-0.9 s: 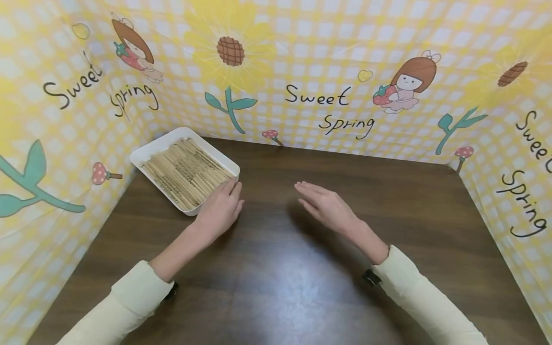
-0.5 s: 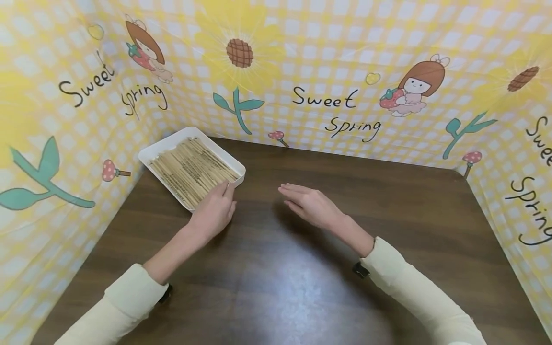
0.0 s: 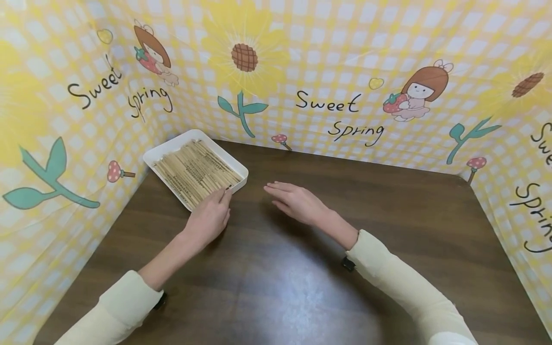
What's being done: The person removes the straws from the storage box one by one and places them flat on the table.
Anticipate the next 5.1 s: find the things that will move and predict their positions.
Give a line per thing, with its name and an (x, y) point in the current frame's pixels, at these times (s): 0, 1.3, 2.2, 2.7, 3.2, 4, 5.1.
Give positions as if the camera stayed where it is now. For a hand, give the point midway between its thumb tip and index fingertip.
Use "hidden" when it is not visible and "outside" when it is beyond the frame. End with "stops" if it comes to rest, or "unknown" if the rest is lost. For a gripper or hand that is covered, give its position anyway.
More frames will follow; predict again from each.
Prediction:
white storage tray: (195, 170) (194, 170) (195, 169) (206, 171) (218, 173) (241, 176) (271, 184)
left hand: (221, 198) (205, 201) (198, 201) (204, 203) (213, 206) (230, 212) (250, 219)
right hand: (261, 195) (231, 185) (230, 182) (238, 186) (249, 190) (267, 200) (290, 214)

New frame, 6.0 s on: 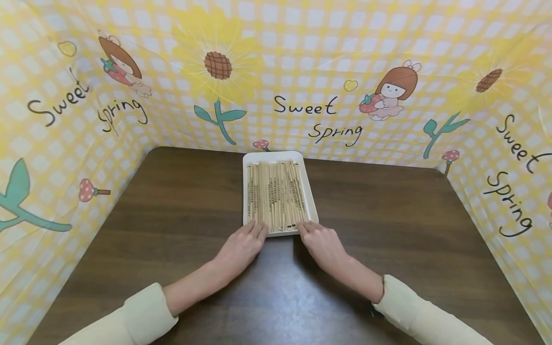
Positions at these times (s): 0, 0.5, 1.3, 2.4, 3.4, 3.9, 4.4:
white storage tray: (279, 194) (289, 195) (305, 197) (313, 197) stops
left hand: (253, 229) (262, 230) (278, 229) (284, 229) stops
right hand: (294, 227) (304, 231) (319, 233) (327, 233) (328, 233) (326, 234) (328, 214)

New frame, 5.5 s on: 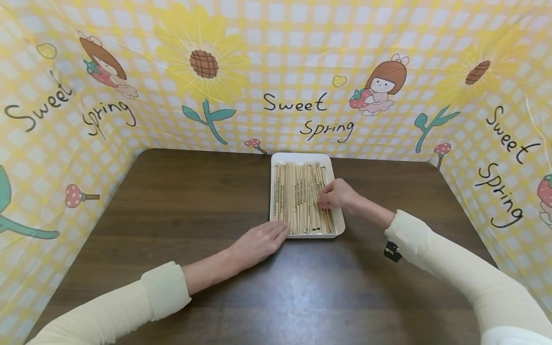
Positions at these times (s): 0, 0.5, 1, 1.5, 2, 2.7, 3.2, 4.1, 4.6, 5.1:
brown paper-wrapped straw: hidden hidden hidden (310, 197) (309, 196) (318, 194) (327, 189) (347, 190) (357, 198) (362, 205)
right hand: (309, 200) (307, 199) (305, 198) (303, 198) (301, 198) (309, 192) (318, 186) (337, 187) (348, 196) (352, 204)

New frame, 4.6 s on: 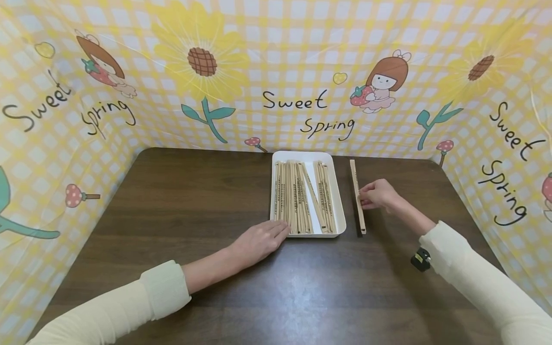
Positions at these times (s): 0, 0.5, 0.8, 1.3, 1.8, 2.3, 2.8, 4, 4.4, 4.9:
right hand: (349, 195) (353, 202) (353, 202) (353, 202) (353, 203) (352, 202) (340, 187) (313, 186) (311, 188) (314, 193)

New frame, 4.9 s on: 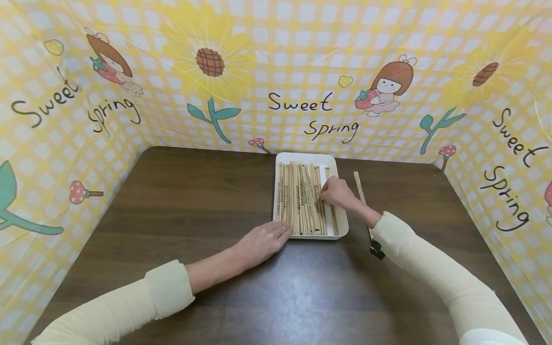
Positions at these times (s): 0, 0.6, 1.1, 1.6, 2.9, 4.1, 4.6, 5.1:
brown paper-wrapped straw: hidden (320, 200) (321, 199) (320, 194) (365, 203) (374, 209) stops
right hand: (317, 195) (314, 198) (310, 195) (310, 190) (351, 195) (360, 202) (358, 201) (357, 199)

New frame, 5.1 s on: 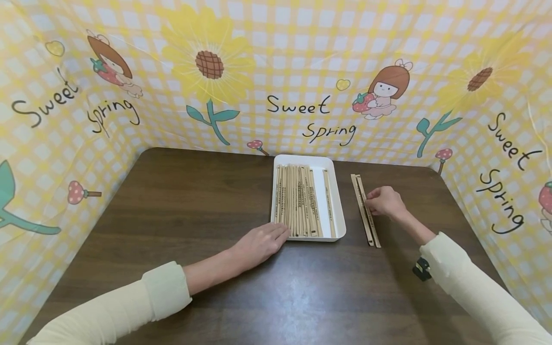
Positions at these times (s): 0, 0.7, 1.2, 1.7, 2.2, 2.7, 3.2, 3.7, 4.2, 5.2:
brown paper-wrapped straw: (329, 203) (329, 203) (329, 203) (329, 203) (329, 203) (325, 203) (321, 203) (320, 203) (325, 194) (340, 195)
right hand: (354, 201) (331, 195) (319, 194) (316, 194) (318, 198) (318, 198) (316, 200) (314, 201) (320, 192) (329, 191)

